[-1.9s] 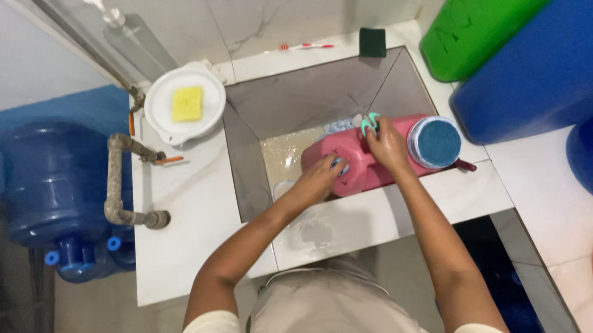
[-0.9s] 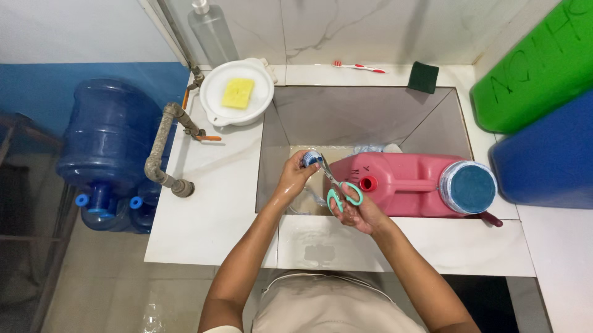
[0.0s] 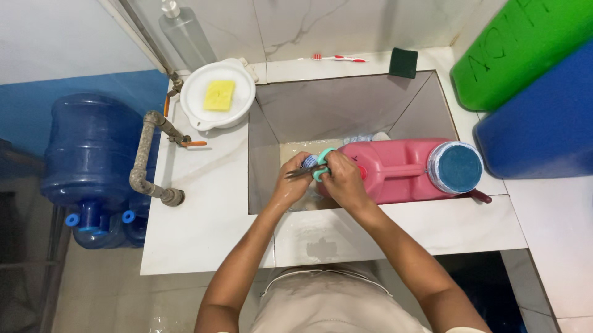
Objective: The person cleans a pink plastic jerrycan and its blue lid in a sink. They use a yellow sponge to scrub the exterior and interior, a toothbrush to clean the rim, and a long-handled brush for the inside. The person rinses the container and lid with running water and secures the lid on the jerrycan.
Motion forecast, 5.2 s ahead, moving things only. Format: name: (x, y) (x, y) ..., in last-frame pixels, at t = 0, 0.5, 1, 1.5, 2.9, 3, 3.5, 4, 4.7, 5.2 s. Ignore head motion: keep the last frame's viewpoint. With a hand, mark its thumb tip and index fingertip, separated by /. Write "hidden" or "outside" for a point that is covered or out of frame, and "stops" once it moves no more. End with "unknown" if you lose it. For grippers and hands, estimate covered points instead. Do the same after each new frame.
pink plastic jerrycan: (398, 170) (398, 170) (398, 170) (398, 170) (306, 164) (307, 161) (306, 169) stops
large round blue lid: (457, 167) (457, 167) (457, 167) (457, 167) (340, 175) (337, 170) (338, 172) (332, 175) (333, 178) (335, 182)
small blue cap: (309, 164) (315, 161) (310, 160) (260, 154) (231, 169) stops
scissors with mint-green handles: (317, 166) (335, 149) (349, 116) (427, 108) (377, 176) (362, 174) (345, 121) (344, 157) (354, 163) (311, 130)
small plastic seal strip: (309, 160) (319, 156) (331, 137) (380, 125) hidden hidden hidden hidden hidden hidden
long white printed plastic seal strip: (433, 167) (433, 167) (433, 167) (433, 167) (344, 153) (339, 148) (361, 176) (328, 153) (330, 155) (338, 206)
left hand: (315, 171)/(313, 163) (323, 168)/(315, 162) (307, 160)/(311, 154) (269, 155)/(260, 150) (335, 164)/(324, 150) (327, 167)/(317, 152) (338, 196)/(339, 198) (324, 171)/(319, 164) (324, 189)/(315, 167) (327, 207)/(329, 203)
right hand: (323, 170)/(326, 163) (325, 155)/(329, 147) (346, 122)/(349, 118) (424, 111)/(429, 110) (360, 167)/(364, 151) (352, 174)/(358, 157) (338, 120)/(331, 119) (340, 153)/(345, 143) (346, 160)/(349, 147) (306, 131)/(301, 132)

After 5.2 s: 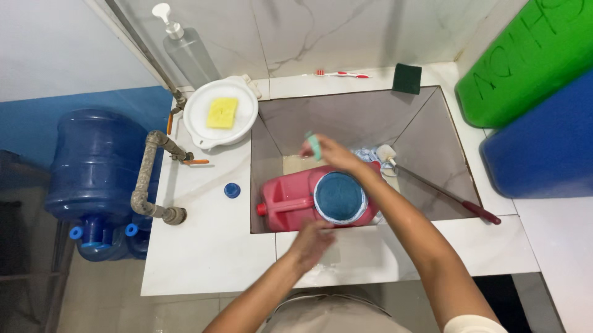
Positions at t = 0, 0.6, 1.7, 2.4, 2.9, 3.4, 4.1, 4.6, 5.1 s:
pink plastic jerrycan: (304, 197) (304, 197) (304, 197) (304, 197) (304, 197) (304, 197) (430, 139) (298, 119) (225, 115)
large round blue lid: (339, 197) (326, 192) (320, 180) (309, 167) (231, 160) (220, 181) (217, 184) stops
scissors with mint-green handles: (313, 145) (309, 158) (338, 179) (350, 120) (433, 108) (402, 134) (382, 125) (314, 83) (325, 86)
yellow sponge: (221, 113) (221, 113) (221, 113) (221, 113) (221, 113) (221, 113) (221, 113) (221, 113) (198, 107)
long white printed plastic seal strip: (343, 222) (348, 203) (315, 162) (332, 143) (398, 137) (385, 151) hidden hidden hidden
left hand: (332, 223)/(333, 219) (320, 206)/(308, 192) (319, 175)/(311, 155) (306, 179)/(301, 167) (227, 174)/(207, 164) (252, 203)/(246, 178) (294, 181)/(287, 173) (291, 172)/(285, 170) (296, 163)/(290, 156)
right hand: (308, 147)/(303, 147) (309, 165)/(309, 155) (335, 182)/(331, 195) (348, 131)/(350, 122) (429, 112)/(432, 111) (401, 139)/(408, 140) (387, 128)/(389, 123) (313, 81)/(314, 77) (204, 134)/(200, 112)

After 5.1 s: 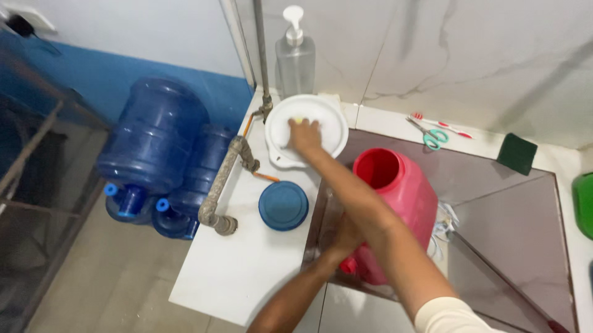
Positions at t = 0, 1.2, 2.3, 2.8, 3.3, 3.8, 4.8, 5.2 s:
pink plastic jerrycan: (398, 208) (387, 206) (371, 208) (372, 209) (375, 215) (399, 230) (383, 226) (379, 213)
yellow sponge: (299, 124) hidden (396, 235) (378, 223) (403, 215) (426, 178) (413, 186) (401, 217)
left hand: (374, 216)/(367, 203) (354, 193)/(346, 198) (337, 188)/(328, 196) (336, 191)/(328, 199) (344, 196)/(339, 206) (374, 209)/(368, 212) (374, 190)/(368, 175) (360, 186)/(355, 177)
right hand: (286, 146)/(289, 121) (355, 226)/(355, 224) (390, 252)/(388, 246) (371, 248)/(378, 235) (387, 232)/(393, 220) (423, 200)/(425, 187) (399, 199)/(407, 184) (383, 240)/(390, 223)

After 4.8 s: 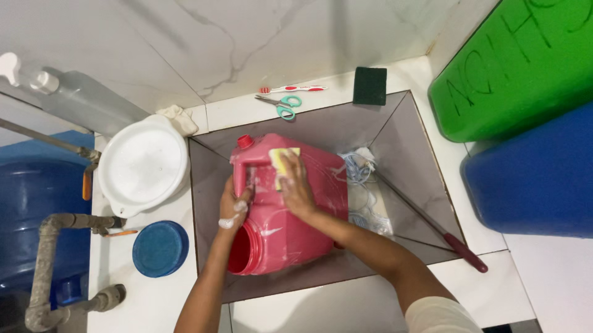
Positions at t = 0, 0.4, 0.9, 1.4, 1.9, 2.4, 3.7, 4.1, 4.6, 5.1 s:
pink plastic jerrycan: (287, 208) (283, 194) (283, 204) (286, 209) (286, 210) (294, 219) (294, 196) (305, 202) (300, 208) (284, 200)
yellow sponge: (284, 164) (285, 201) (275, 176) (283, 160) (298, 150) (305, 153) (336, 171) (323, 154) (300, 127) (153, 154)
left hand: (247, 187)/(240, 173) (239, 186)/(235, 177) (240, 186)/(236, 179) (250, 185)/(241, 172) (274, 205)/(261, 184) (280, 227)/(275, 204) (275, 164)/(271, 156) (297, 191)/(295, 177) (281, 201)/(275, 190) (254, 201)/(229, 193)
right hand: (289, 176)/(289, 159) (287, 225)/(284, 207) (276, 204)/(281, 187) (285, 186)/(285, 176) (316, 162)/(310, 156) (317, 153)/(312, 143) (333, 177)/(332, 163) (337, 163)/(334, 158) (299, 134)/(301, 117) (161, 177)/(145, 164)

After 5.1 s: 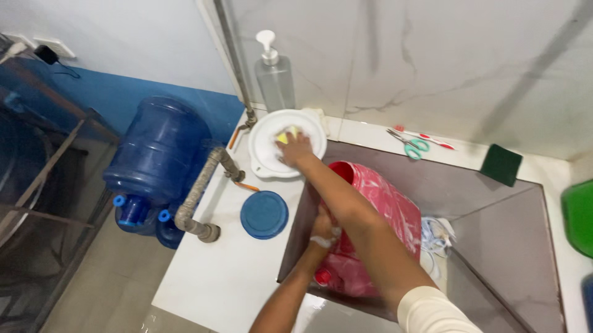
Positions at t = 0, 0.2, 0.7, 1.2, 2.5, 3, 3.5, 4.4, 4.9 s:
pink plastic jerrycan: (371, 227) (362, 225) (362, 228) (361, 238) (361, 238) (361, 238) (361, 238) (362, 230) (370, 232)
large round blue lid: (264, 215) (264, 215) (264, 215) (276, 207) (384, 236) (373, 225) (350, 221) (260, 211) (260, 211)
yellow sponge: (286, 137) (285, 140) (337, 163) (336, 196) (410, 212) (383, 217) (352, 235) (390, 202) (400, 197)
left hand: (337, 215)/(318, 197) (339, 211)/(326, 200) (333, 212)/(323, 196) (298, 220)/(269, 185) (366, 205)/(381, 213) (357, 201)/(380, 208) (337, 195)/(360, 202) (324, 223)/(314, 208) (334, 223)/(327, 215)
right hand: (282, 157)/(275, 142) (290, 147)/(281, 138) (342, 161)/(332, 157) (343, 189)/(335, 184) (406, 208)/(402, 206) (385, 218)/(382, 210) (357, 245)/(353, 231) (371, 213)/(378, 201) (397, 206)/(401, 197)

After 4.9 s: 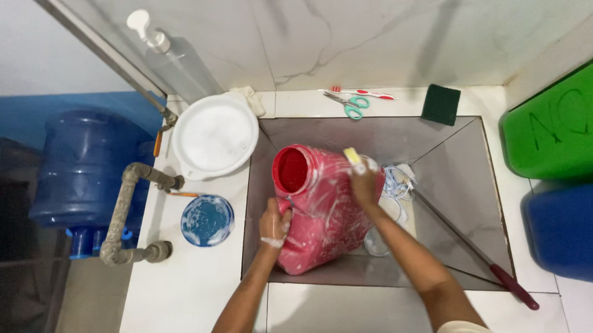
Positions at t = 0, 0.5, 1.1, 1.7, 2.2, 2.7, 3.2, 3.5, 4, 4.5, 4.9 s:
pink plastic jerrycan: (324, 208) (323, 217) (327, 213) (345, 216) (274, 232) (261, 232) (248, 221) (239, 214) (236, 220) (268, 229) (281, 237)
yellow sponge: (354, 159) (225, 121) stops
red and white toothbrush: (363, 93) (363, 93) (310, 83) (383, 107) (423, 191) (413, 203) (391, 169) (378, 148) (390, 166) (414, 189) (420, 189)
left hand: (289, 208)/(281, 201) (306, 221)/(298, 207) (305, 230)/(297, 223) (268, 219)/(268, 208) (160, 207)/(147, 196) (155, 211)/(142, 199) (145, 208)/(129, 196) (142, 211)/(125, 198) (139, 215)/(121, 200) (164, 221)/(149, 215) (171, 218)/(164, 224)
right hand: (354, 168)/(356, 157) (256, 121)/(254, 105) (334, 91)/(334, 88) (403, 119)/(396, 105) (430, 204)/(418, 192) (424, 213)/(413, 194) (390, 184)/(388, 169) (385, 166)/(372, 166) (399, 181)/(396, 169) (441, 200)/(420, 176) (435, 191)/(438, 186)

